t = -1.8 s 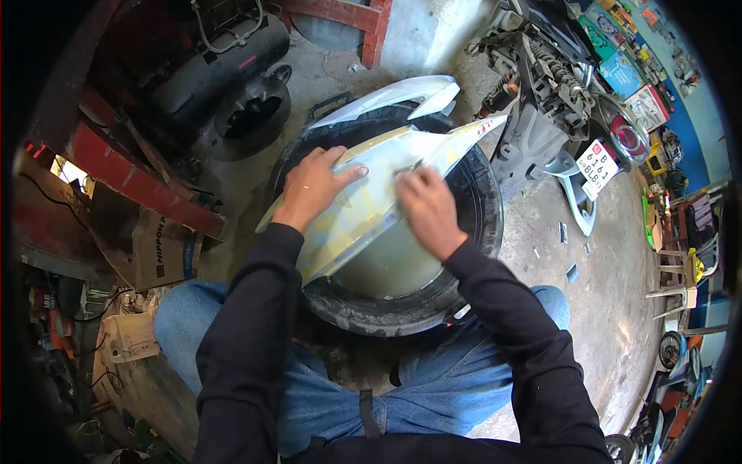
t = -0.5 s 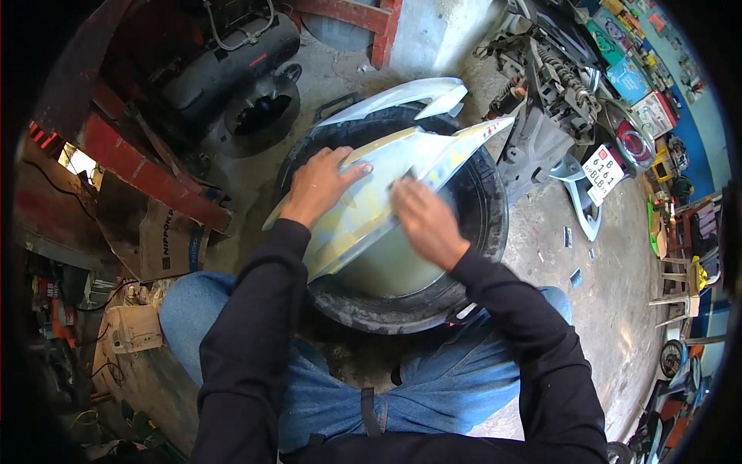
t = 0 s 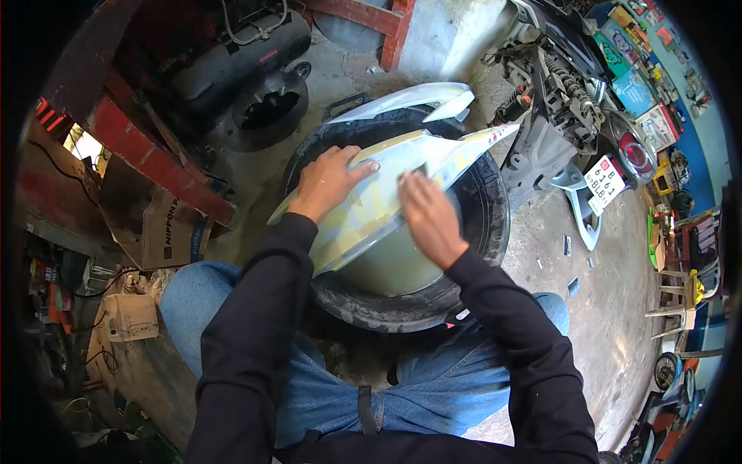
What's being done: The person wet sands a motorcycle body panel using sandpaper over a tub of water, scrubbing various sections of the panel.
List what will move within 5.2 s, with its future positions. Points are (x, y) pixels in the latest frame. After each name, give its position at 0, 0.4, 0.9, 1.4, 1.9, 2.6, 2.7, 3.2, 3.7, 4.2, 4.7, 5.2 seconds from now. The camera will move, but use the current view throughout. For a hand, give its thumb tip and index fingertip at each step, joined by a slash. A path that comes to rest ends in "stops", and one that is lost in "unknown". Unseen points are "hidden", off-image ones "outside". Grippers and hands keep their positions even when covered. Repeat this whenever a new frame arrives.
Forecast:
small dark sandpaper block: (414, 175) (413, 170) (408, 185) (406, 185) (406, 173) (419, 151) (405, 170) (402, 161) (407, 155) (437, 142) (436, 142) (427, 152)
left hand: (376, 165)/(356, 149) (369, 155)/(353, 149) (372, 153)/(358, 150) (371, 154)/(357, 153) (373, 153)/(358, 153) (374, 156)/(358, 154) (376, 152)/(360, 151) stops
right hand: (408, 210)/(400, 185) (413, 198)/(406, 175) (407, 211)/(400, 186) (403, 213)/(396, 188) (401, 198)/(397, 175) (407, 173)/(409, 150) (393, 191)/(390, 168) (393, 180)/(387, 161) (399, 173)/(397, 161) (425, 156)/(422, 141) (425, 156)/(422, 140) (417, 173)/(414, 155)

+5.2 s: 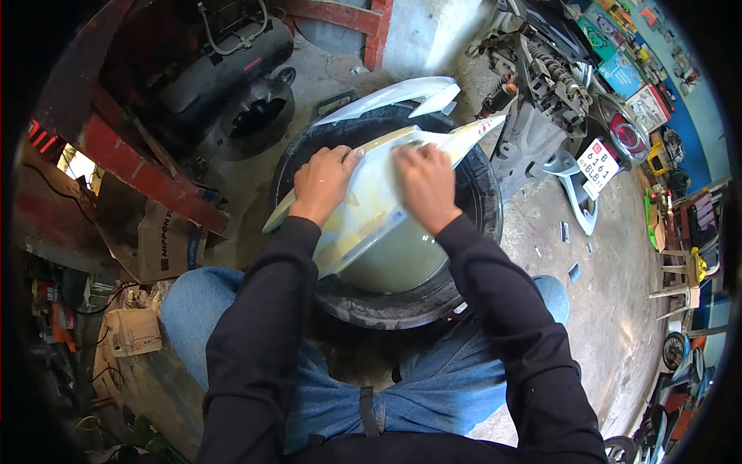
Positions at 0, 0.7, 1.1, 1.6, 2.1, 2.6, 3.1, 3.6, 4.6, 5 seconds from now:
small dark sandpaper block: (412, 146) (396, 166) (414, 142) (419, 146) (418, 151) (417, 158) (412, 171) (406, 183) (403, 181) (403, 163)
right hand: (403, 168)/(399, 150) (391, 184)/(387, 170) (400, 164)/(401, 152) (410, 170)/(405, 151) (415, 175)/(407, 154) (416, 185)/(408, 167) (411, 198)/(403, 182) (409, 206)/(400, 190) (398, 207)/(390, 186) (403, 192)/(392, 174)

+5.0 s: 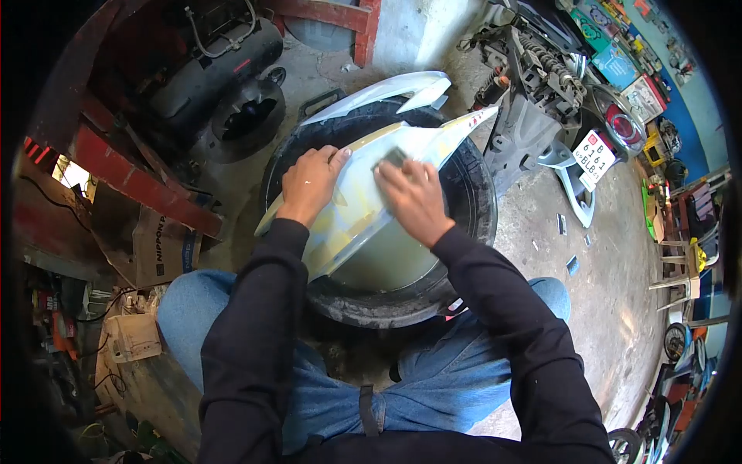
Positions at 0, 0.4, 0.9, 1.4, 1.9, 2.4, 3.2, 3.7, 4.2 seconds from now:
small dark sandpaper block: (392, 160) (395, 164) (385, 150) (397, 169) (384, 144) (393, 169) (393, 172) (380, 150) (385, 175)
right hand: (393, 189)/(381, 171) (396, 191)/(381, 175) (388, 177)/(378, 169) (397, 192)/(386, 177) (386, 171)/(373, 154) (392, 197)/(381, 180) (389, 193)/(379, 176) (384, 176)/(365, 155) (383, 195)/(369, 175)

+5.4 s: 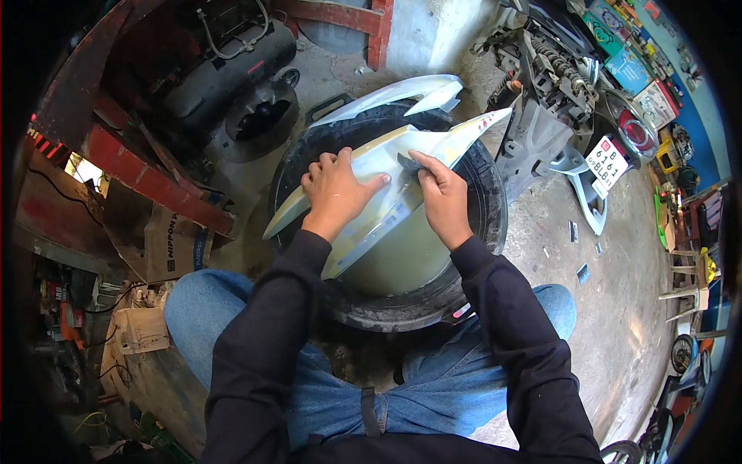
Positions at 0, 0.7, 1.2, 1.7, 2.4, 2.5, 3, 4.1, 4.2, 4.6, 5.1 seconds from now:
pale blue and yellow motorcycle body panel: (379, 189) (375, 188) (371, 189) (372, 190) (370, 188) (370, 188) (364, 188) stops
small dark sandpaper block: (410, 164) (413, 165) (395, 182) (410, 171) (395, 165) (397, 152) (402, 144) (379, 177) (379, 186) (376, 204) (384, 206)
left hand: (386, 180)/(344, 147) (362, 195)/(342, 149) (359, 196)/(344, 152) (360, 199)/(344, 153) (361, 195)/(342, 151) (360, 197)/(341, 153) (360, 196)/(340, 152) (341, 172)/(337, 157) (343, 173)/(339, 158) (343, 164)/(340, 156) (346, 158)/(343, 152)
right hand: (422, 171)/(411, 151) (418, 171)/(406, 144) (401, 208)/(386, 192) (414, 196)/(402, 176) (393, 189)/(385, 167) (392, 174)/(390, 153) (393, 164)/(389, 142) (380, 203)/(369, 181) (376, 215)/(367, 192) (376, 228)/(362, 205) (382, 228)/(367, 205)

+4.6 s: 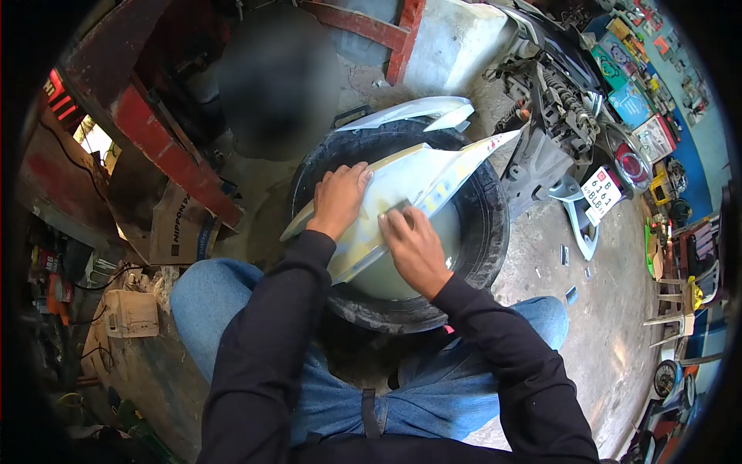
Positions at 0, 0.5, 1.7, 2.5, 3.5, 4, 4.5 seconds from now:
small dark sandpaper block: (398, 210) (404, 212) (399, 190) (398, 195) (412, 201) (400, 213) (408, 205)
left hand: (368, 169)/(363, 162) (371, 164)/(367, 158) (373, 166)/(366, 159) (375, 164)/(367, 158) (368, 187)/(342, 159) (363, 181)/(337, 196) (364, 178)/(343, 202)
right hand: (395, 232)/(385, 209) (400, 233)/(389, 209) (398, 230)/(388, 207) (396, 222)/(387, 200) (425, 212)/(409, 192) (407, 224)/(401, 198) (416, 221)/(407, 189)

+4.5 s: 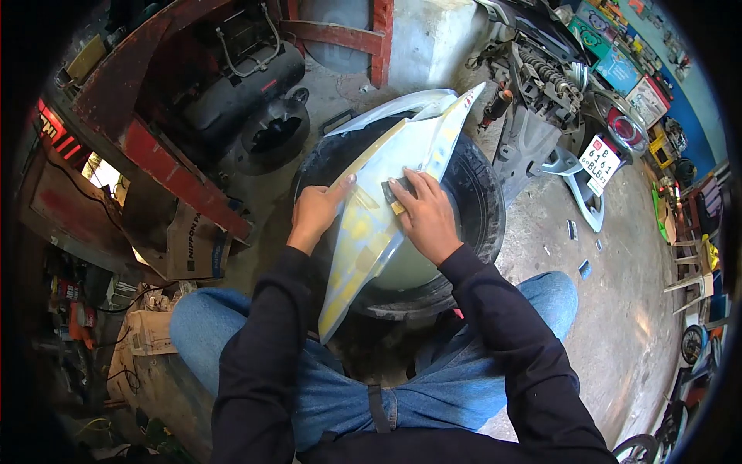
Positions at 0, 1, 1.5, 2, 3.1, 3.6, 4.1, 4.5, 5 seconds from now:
pale blue and yellow motorcycle body panel: (381, 201) (399, 200) (393, 196) (391, 193) stops
small dark sandpaper block: (395, 194) (420, 194) (414, 203) (420, 202) (432, 184) (413, 218) (413, 206) (415, 202) (408, 203)
left hand: (352, 176)/(339, 202) (376, 175)/(363, 196) (381, 173)/(355, 187) (380, 172)/(347, 184) (374, 172)/(345, 184) (381, 172)/(346, 183) (379, 169)/(349, 185) (377, 168)/(347, 186) (376, 180)/(347, 158)
right hand: (406, 208)/(392, 180) (426, 208)/(417, 180) (416, 217)/(410, 186) (417, 214)/(411, 185) (432, 186)/(424, 164) (411, 232)/(405, 198) (406, 215)/(409, 196) (411, 210)/(411, 191) (403, 207)/(405, 191)

